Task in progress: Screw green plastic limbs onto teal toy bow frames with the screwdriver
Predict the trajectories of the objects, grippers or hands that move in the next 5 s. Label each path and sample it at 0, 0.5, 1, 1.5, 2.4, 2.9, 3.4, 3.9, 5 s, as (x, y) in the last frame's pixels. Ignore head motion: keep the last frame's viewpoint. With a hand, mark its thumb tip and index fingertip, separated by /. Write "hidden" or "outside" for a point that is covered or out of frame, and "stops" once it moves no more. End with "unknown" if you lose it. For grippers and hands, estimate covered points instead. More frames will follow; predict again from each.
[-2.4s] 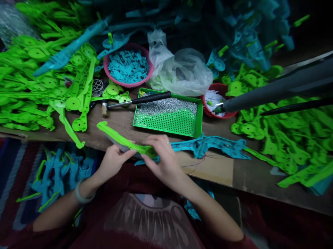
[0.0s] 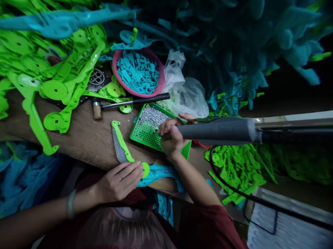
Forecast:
green bow limb with clear blade: (125, 147) (127, 145) (128, 145) (123, 145) (126, 148) (124, 150) (123, 149) (124, 149) (118, 150)
teal toy bow frame: (164, 172) (164, 172) (162, 173) (179, 182) (161, 174) (161, 174) (162, 173) (162, 173) (156, 179)
grey electric screwdriver: (216, 131) (209, 127) (240, 177) (218, 154) (192, 128) (192, 129) (189, 139) (184, 153) hidden
left hand: (135, 182)/(143, 174) (136, 182)/(144, 172) (136, 182)/(144, 168) (134, 176)/(142, 168) (137, 183)/(146, 172) (140, 188)/(148, 173) (140, 192)/(146, 180) (140, 190)/(146, 177) (138, 188)/(146, 174)
right hand: (174, 125)/(169, 117) (173, 123)/(173, 113) (192, 159)/(206, 147) unknown

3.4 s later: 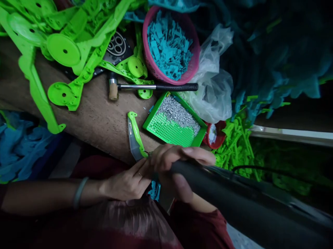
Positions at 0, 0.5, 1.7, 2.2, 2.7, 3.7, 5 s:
teal toy bow frame: (170, 167) (169, 166) (160, 172) (158, 190) (190, 192) (211, 203) (223, 225)
grey electric screwdriver: (262, 152) (278, 179) hidden hidden outside stops
left hand: (148, 182)/(154, 172) (148, 180)/(155, 169) (147, 179)/(156, 166) (149, 185)/(159, 170) (164, 177)/(167, 166) (170, 170)/(167, 165) unknown

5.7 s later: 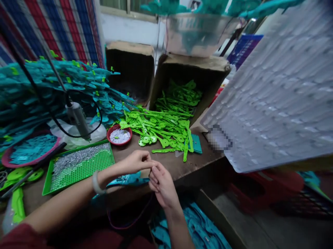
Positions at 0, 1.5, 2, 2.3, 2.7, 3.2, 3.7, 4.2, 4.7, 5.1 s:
green plastic bow limb: hidden outside outside (108, 208) (97, 186) (98, 171) (101, 179) (79, 165) (84, 181) (88, 192)
thin red and black wire: (130, 223) (97, 218) (103, 209) (106, 204) (110, 198) (107, 204) (103, 210) outside outside outside
left hand: (153, 160)/(148, 162) (105, 240)/outside (118, 222)/(110, 242) (115, 209)/(108, 231) (99, 198)/(107, 198) (78, 187)/(91, 169) (89, 199)/(101, 189) (79, 182)/(85, 168) (85, 199)/(96, 187) (84, 215)/(103, 196)
right hand: (154, 167)/(149, 164) (103, 230)/(105, 228) (110, 216)/(112, 218) (113, 211)/(113, 202) (115, 203)/(120, 204) (117, 181)/(117, 176) (119, 177)/(121, 177) outside (91, 198)/(89, 196) (92, 188)/(90, 194)

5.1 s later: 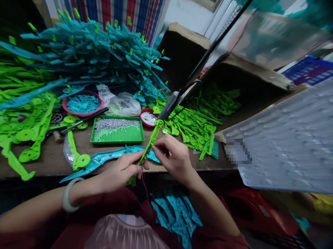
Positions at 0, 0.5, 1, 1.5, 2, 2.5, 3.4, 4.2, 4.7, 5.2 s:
green plastic bow limb: (147, 149) (146, 151) (146, 157) (146, 156) (148, 156) (149, 156) (150, 158) (150, 162) (156, 164) (209, 133)
thin red and black wire: (145, 187) (130, 192) (140, 188) (141, 185) hidden hidden hidden (138, 158) (141, 190) (155, 167)
left hand: (143, 163)/(153, 156) (145, 156)/(141, 168) (141, 164)/(136, 170) (143, 162)/(138, 171) (144, 164)/(144, 168) (146, 162)/(145, 170) (149, 163)/(147, 177) (145, 170)/(147, 175) (153, 166)/(149, 175) (171, 155)/(169, 156)
right hand: (155, 146)/(154, 150) (153, 152)/(150, 154) (151, 156)/(147, 156) (151, 158)/(145, 156) (152, 159)/(146, 156) (154, 158)/(149, 155) (152, 160)/(150, 157) (151, 165)/(151, 164) (158, 164)/(156, 164) (213, 132)/(210, 131)

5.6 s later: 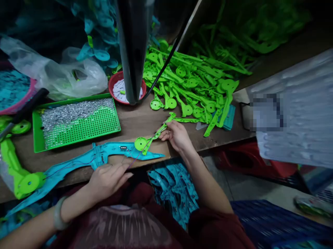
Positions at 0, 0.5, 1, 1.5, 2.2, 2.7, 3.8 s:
thin red and black wire: (147, 147) (146, 156) (147, 161) (145, 161) (145, 159) (140, 154) (120, 176)
left hand: (129, 171)/(132, 165) (136, 169)/(142, 162) (136, 176)/(140, 175) (137, 172)/(134, 177) (139, 174)/(140, 170) (131, 164)/(132, 163) unknown
right hand: (165, 121)/(166, 124) (162, 120)/(165, 122) (162, 125)/(164, 124) (156, 151)/(150, 149) (150, 146)/(151, 147) (150, 149)/(148, 151) (138, 155)/(136, 156)

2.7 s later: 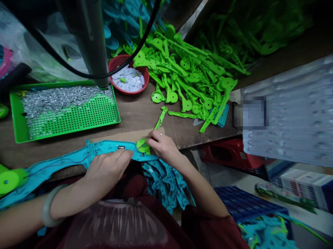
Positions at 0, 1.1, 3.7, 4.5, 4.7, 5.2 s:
clear plastic blade insert: hidden hidden (153, 157) (164, 131) (162, 130) (158, 129)
thin red and black wire: (139, 147) (118, 170) hidden hidden hidden hidden
right hand: (149, 142)/(147, 144) (137, 148)/(135, 149) unknown

